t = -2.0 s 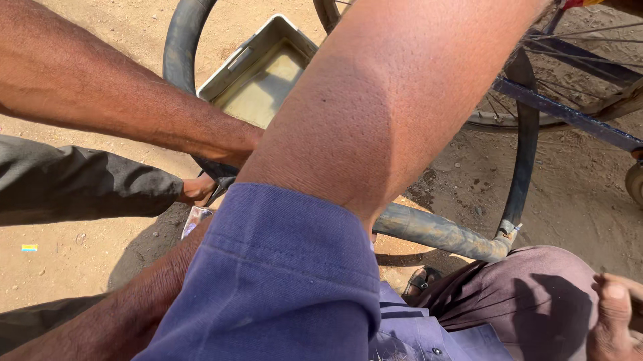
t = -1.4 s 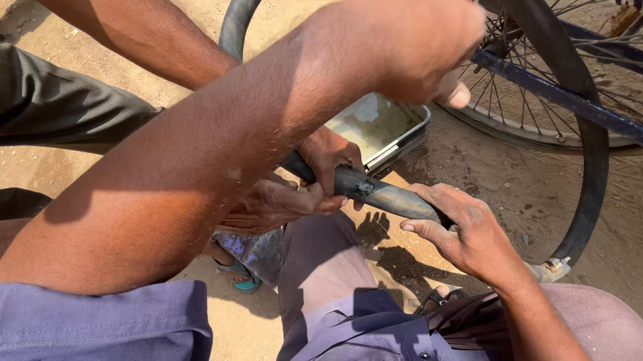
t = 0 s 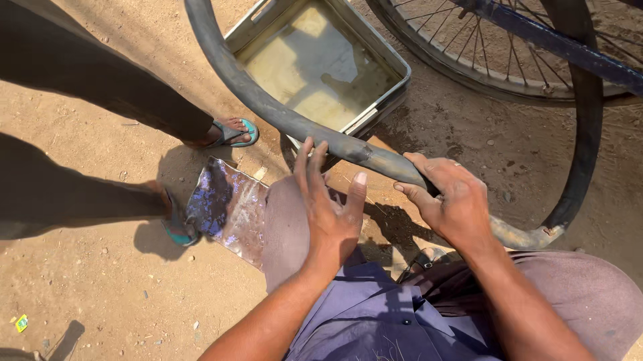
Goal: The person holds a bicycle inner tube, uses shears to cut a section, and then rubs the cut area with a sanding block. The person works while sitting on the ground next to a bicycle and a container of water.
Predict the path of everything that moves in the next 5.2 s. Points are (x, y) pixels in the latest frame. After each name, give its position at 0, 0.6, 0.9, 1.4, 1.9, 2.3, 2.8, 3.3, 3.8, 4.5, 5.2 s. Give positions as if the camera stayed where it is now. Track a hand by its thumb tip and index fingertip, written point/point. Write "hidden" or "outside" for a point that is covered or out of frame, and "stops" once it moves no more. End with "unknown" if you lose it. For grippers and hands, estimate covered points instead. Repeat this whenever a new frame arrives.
black bicycle inner tube: (352, 150) (327, 172) (341, 179) (380, 195) (388, 195) (369, 187) (354, 173) (332, 187) (348, 169) (372, 179) (379, 181)
left hand: (364, 175)/(322, 138) (352, 202)/(345, 188) (357, 230)/(349, 202) (385, 229)/(384, 207) (403, 226)/(400, 195) (390, 211)/(383, 181) (368, 190)/(359, 170) (342, 198)/(327, 176) (350, 182)/(340, 166) (392, 196)/(382, 175) (398, 200)/(385, 181)
right hand: (401, 186)/(412, 150) (346, 158)/(332, 115) (341, 162)/(324, 137) (383, 202)/(369, 171) (379, 200)/(373, 158) (389, 188)/(390, 168) (407, 152)/(411, 137) (354, 145)/(353, 118) (364, 136)/(359, 110) (412, 187)/(388, 150) (412, 192)/(399, 154)

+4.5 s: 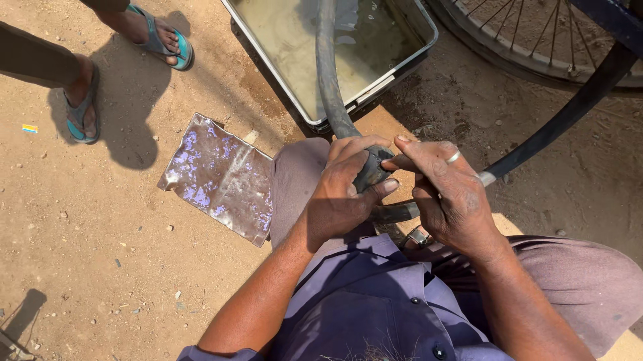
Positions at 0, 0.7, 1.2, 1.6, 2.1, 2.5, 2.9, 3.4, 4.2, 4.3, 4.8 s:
black bicycle inner tube: (372, 165) (379, 168) (384, 171) (386, 175) (397, 178) (403, 184) (404, 181) (385, 158) (365, 156) stops
left hand: (400, 187)/(386, 163) (403, 191)/(388, 169) (402, 196)/(395, 167) (401, 199)/(398, 167) (403, 205)/(405, 173) (405, 206)/(413, 174) (400, 203)/(411, 171) (404, 182)/(394, 155) (390, 183)/(376, 156) (391, 184)/(375, 158) (386, 183)/(372, 157)
right hand: (423, 179)/(408, 137) (423, 185)/(418, 142) (408, 182)/(411, 161) (410, 193)/(409, 165) (415, 188)/(416, 166) (418, 194)/(420, 175) (413, 203)/(420, 178) (469, 160)/(472, 157) (432, 197)/(430, 188) (433, 197)/(432, 189) (436, 196)/(437, 190)

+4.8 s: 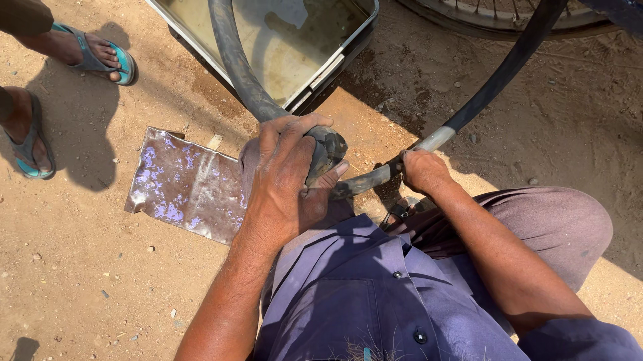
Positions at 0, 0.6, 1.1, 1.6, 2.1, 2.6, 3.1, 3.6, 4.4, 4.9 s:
black bicycle inner tube: (325, 148) (327, 149) (328, 150) (320, 149) (251, 188) (246, 258) (258, 215) (196, 278) (296, 237) (258, 184)
small metal valve pin: hidden hidden hidden hidden hidden (449, 176) (500, 175) (594, 87) hidden hidden
left hand: (343, 171)/(323, 148) (346, 172)/(328, 148) (346, 175)/(329, 152) (337, 170)/(318, 150) (222, 133)/(191, 105) (53, 177)/(56, 149) (46, 178)/(94, 171) outside (322, 284)/(312, 226) (248, 264)/(244, 225)
right hand: (409, 172)/(409, 166) (410, 173)/(408, 166) (411, 178)/(412, 171) (419, 177)/(422, 172) (429, 167)/(423, 151) (453, 160)/(447, 158) (538, 145)/(524, 145) (599, 78)/(568, 89) outside outside

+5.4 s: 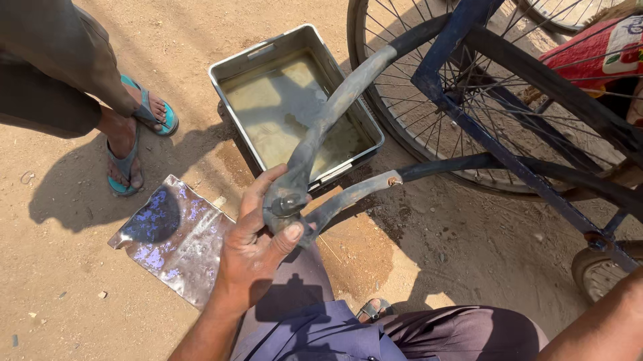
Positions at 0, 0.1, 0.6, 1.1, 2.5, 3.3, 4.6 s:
black bicycle inner tube: (288, 196) (321, 203) (343, 228) (372, 202) (393, 235) (372, 238) (369, 236)
left hand: (303, 227)/(304, 205) (328, 236)/(330, 219) (351, 257)/(354, 246) (379, 267)/(379, 257) (393, 280)/(388, 278) (374, 284)/(383, 244) (371, 267)/(366, 263)
right hand: (607, 195)/(624, 191) (537, 224)/(551, 218) (376, 203)/(364, 188) (380, 189)/(394, 170) (402, 142)/(415, 140) (476, 306)/(489, 308) (380, 268)/(388, 246)

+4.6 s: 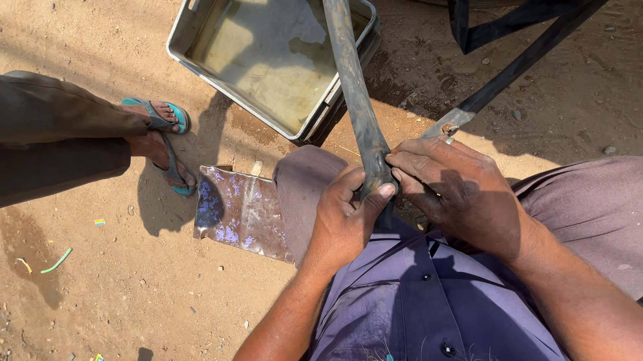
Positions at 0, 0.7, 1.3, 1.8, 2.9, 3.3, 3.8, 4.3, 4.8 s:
left hand: (391, 188)/(389, 185) (391, 193)/(391, 186) (390, 191)/(396, 177) (390, 195)/(390, 187) (381, 201)/(387, 190) (387, 201)/(389, 192) (387, 196)/(393, 180) (392, 192)/(392, 177) (392, 185)/(390, 171)
right hand: (398, 187)/(395, 159) (399, 198)/(397, 165) (403, 193)/(393, 173) (395, 189)/(397, 169) (390, 197)/(396, 173) (400, 200)/(391, 178) (393, 189)/(387, 163) (402, 164)/(400, 156) (400, 173)/(398, 153)

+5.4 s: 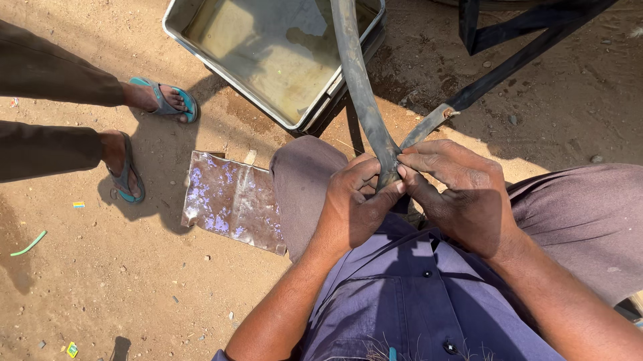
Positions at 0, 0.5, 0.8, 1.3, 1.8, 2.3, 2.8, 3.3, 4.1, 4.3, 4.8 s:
black bicycle inner tube: (385, 155) (384, 157) (383, 155) (383, 162) (318, 158) (348, 148) (425, 161) (395, 137) (400, 137) (406, 140) (410, 128)
large metal shears: hidden hidden hidden hidden hidden hidden (585, 291) (635, 284) (515, 236) (474, 208) (473, 197)
left hand: (404, 185)/(403, 172) (396, 178)/(396, 172) (392, 172)/(379, 186) (387, 182)/(390, 173) (322, 180)/(322, 171) (352, 185)/(349, 149) (443, 196)/(411, 127) (410, 183)/(407, 141) (397, 163)/(387, 129) (403, 168)/(394, 125) (415, 172)/(400, 127)
right hand: (399, 177)/(399, 157) (400, 175)/(399, 159) (400, 179)/(401, 165) (477, 148)/(482, 126) outside (494, 247)/(493, 246) (544, 280)/(548, 275) (605, 276)/(617, 255) (480, 275)/(513, 278) (446, 258)/(489, 247) (447, 242)/(494, 240)

